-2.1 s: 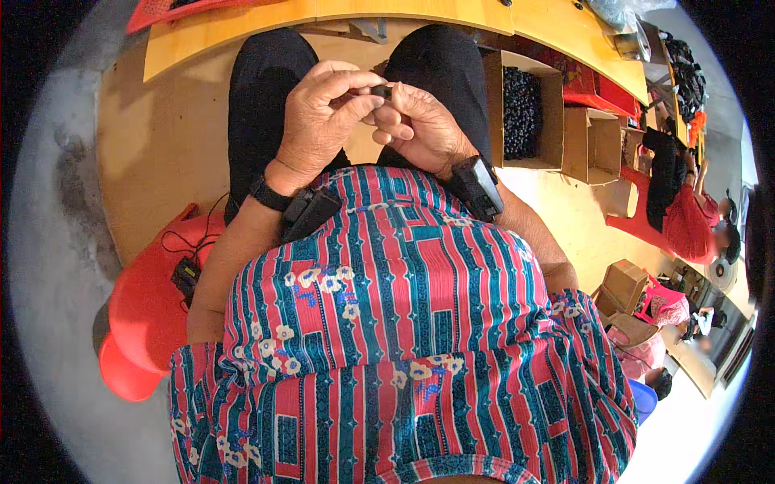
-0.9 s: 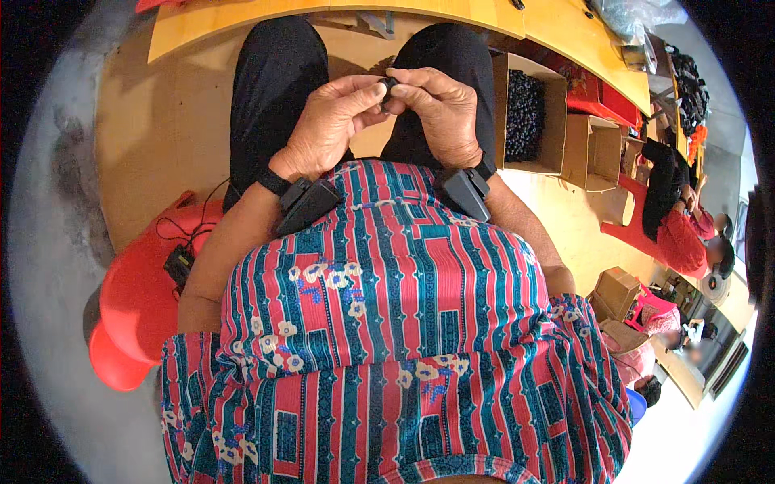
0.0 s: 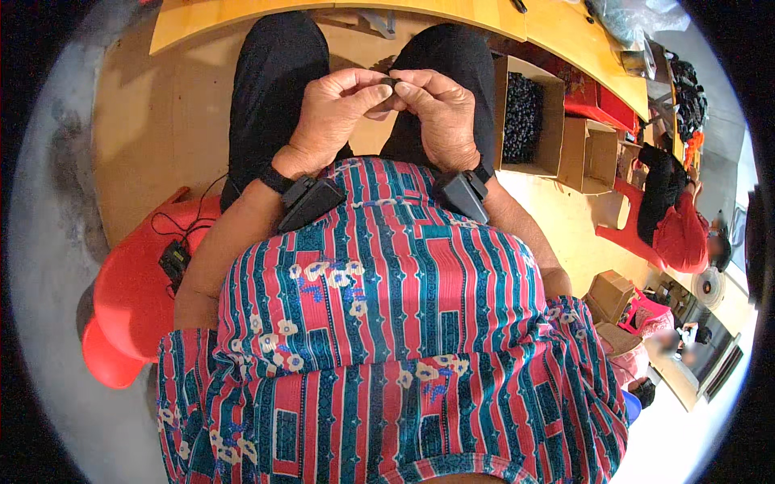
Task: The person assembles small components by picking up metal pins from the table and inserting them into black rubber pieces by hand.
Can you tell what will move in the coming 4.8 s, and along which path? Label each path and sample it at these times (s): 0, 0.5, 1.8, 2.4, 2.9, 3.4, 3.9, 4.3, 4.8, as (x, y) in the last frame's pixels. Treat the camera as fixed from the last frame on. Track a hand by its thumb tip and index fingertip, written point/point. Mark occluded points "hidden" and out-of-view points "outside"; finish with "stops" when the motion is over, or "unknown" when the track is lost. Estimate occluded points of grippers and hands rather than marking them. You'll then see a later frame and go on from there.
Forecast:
small black rubber piece: (390, 85) (370, 104) (380, 91) (384, 86) (395, 77) (413, 69) (412, 72) (410, 76) (407, 76)
left hand: (384, 88)/(390, 83) (358, 98)/(371, 94) (367, 90)/(379, 88) (374, 88)/(382, 85) (386, 81)/(392, 75) (406, 79)/(411, 71) (408, 81)/(412, 75) (404, 82)/(408, 72) (398, 85)/(402, 73)
right hand: (399, 85)/(395, 78) (377, 96)/(376, 92) (389, 90)/(389, 86) (394, 87)/(392, 85) (411, 76)/(405, 70) (424, 76)/(420, 68) (421, 75)/(415, 68) (431, 70)/(415, 67) (438, 71)/(417, 64)

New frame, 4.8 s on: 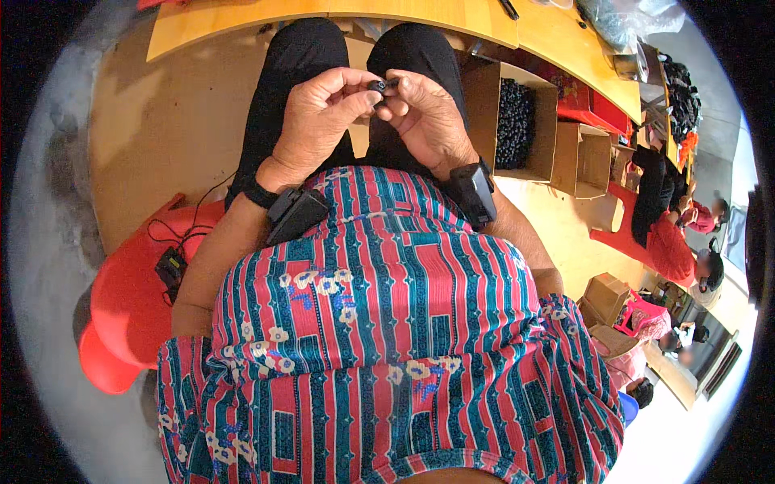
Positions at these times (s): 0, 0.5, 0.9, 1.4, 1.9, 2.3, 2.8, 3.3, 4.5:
small black rubber piece: (380, 87) (379, 88) (380, 93) (375, 91) (370, 88) (364, 87) (362, 89) (367, 97) (369, 92)
left hand: (371, 96)/(376, 84) (369, 96)/(373, 86) (373, 102)/(377, 91) (368, 99)/(371, 93) (365, 98)/(368, 91) (361, 95)/(364, 90) (362, 95)/(365, 93) (366, 103)/(367, 99) (363, 99)/(363, 84)
right hand: (408, 81)/(389, 75) (408, 78)/(389, 79) (407, 81)/(389, 84) (401, 79)/(384, 82) (389, 78)/(377, 80) (380, 79)/(373, 78) (375, 85)/(373, 87) (382, 94)/(376, 94) (389, 84)/(370, 102)

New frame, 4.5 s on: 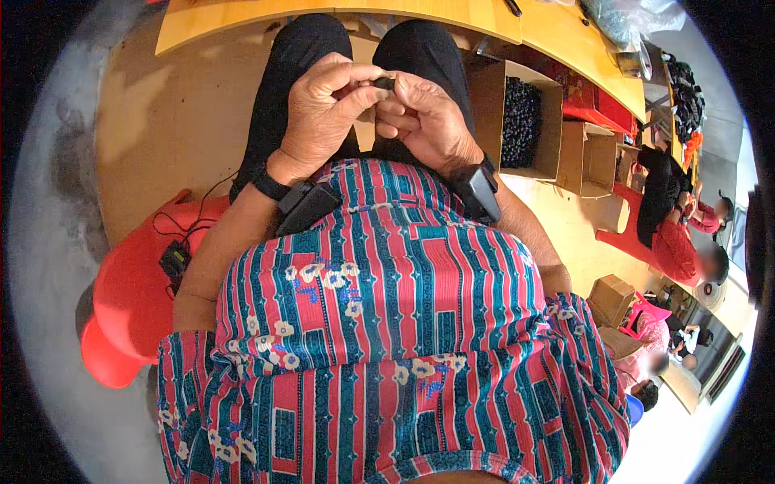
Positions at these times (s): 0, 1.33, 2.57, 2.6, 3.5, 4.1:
small black rubber piece: (383, 83) (395, 90) (419, 61) (425, 58) hidden outside
left hand: (376, 91)/(377, 76) (386, 101)/(390, 75) (424, 77)/(424, 38) (433, 78)/(432, 33) unknown
right hand: (405, 75)/(384, 93) (410, 85)/(391, 100) (427, 67)/(403, 65) (435, 63)/(411, 58) unknown

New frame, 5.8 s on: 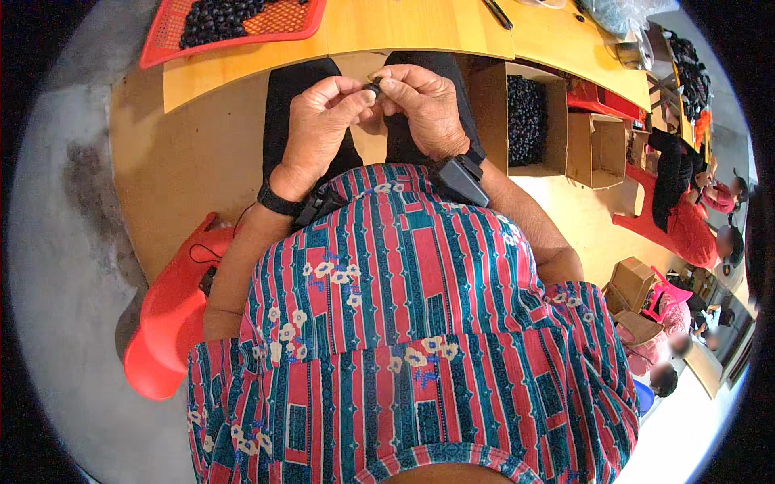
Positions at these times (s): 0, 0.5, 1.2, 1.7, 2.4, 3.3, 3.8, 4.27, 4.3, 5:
small black rubber piece: (373, 88) (372, 94) (361, 94) (361, 87) (361, 86) (350, 101) stops
left hand: (368, 93)/(369, 92) (369, 101)/(368, 100) (357, 103)/(354, 89) (364, 101)/(361, 77) (370, 111)/(365, 73) (368, 117)/(362, 82) (358, 100)/(359, 82) (349, 101)/(345, 89) stops
right hand: (384, 83)/(374, 80) (384, 87)/(375, 92) (378, 85)/(364, 110) (370, 90)/(356, 92) (360, 102)/(353, 77) (349, 114)/(347, 93) (354, 93)/(345, 95) (369, 79)/(358, 107) (369, 79)/(359, 107) (366, 85)/(356, 110)

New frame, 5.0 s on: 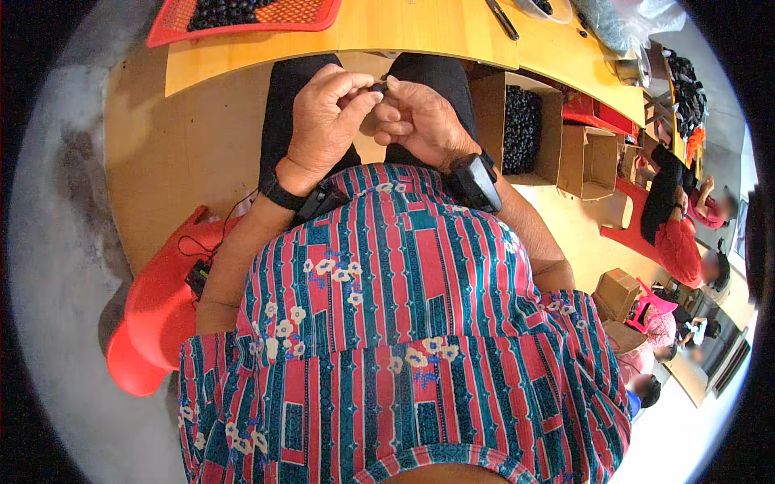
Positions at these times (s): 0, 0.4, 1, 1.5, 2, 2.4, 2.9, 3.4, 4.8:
small black rubber piece: (378, 88) (381, 95) (381, 94) (377, 96) (378, 94) (379, 93) (380, 92) (376, 97) (446, 51)
left hand: (373, 96)/(370, 84) (375, 102)/(373, 92) (379, 102)/(373, 93) (375, 105)/(371, 95) (382, 103)/(393, 93) (377, 107)/(387, 95) (382, 99)/(384, 84) (376, 104)/(373, 89) (365, 49)/(387, 49)
right hand: (394, 79)/(381, 102) (393, 87)/(381, 109) (394, 88)/(386, 107) (390, 92)/(375, 107) (382, 103)/(367, 109) (375, 109)/(361, 115) (395, 85)/(377, 102) (390, 86)/(380, 107) (473, 41)/(432, 51)

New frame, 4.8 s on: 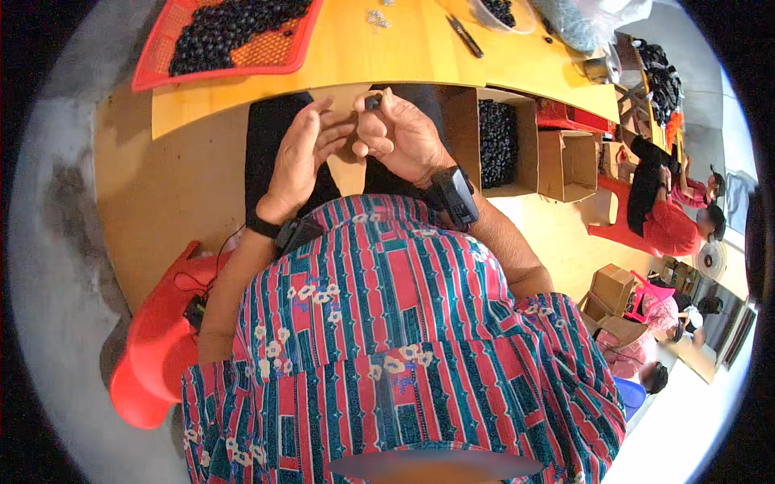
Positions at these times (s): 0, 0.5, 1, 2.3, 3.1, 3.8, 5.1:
small black rubber piece: (372, 103) (527, 23) hidden hidden hidden hidden hidden
left hand: (309, 110)/(332, 102) (365, 88)/(376, 82) (321, 89)/(340, 82) outside outside outside outside
right hand: (394, 90)/(360, 105) (540, 24)/(521, 17) outside outside outside outside outside

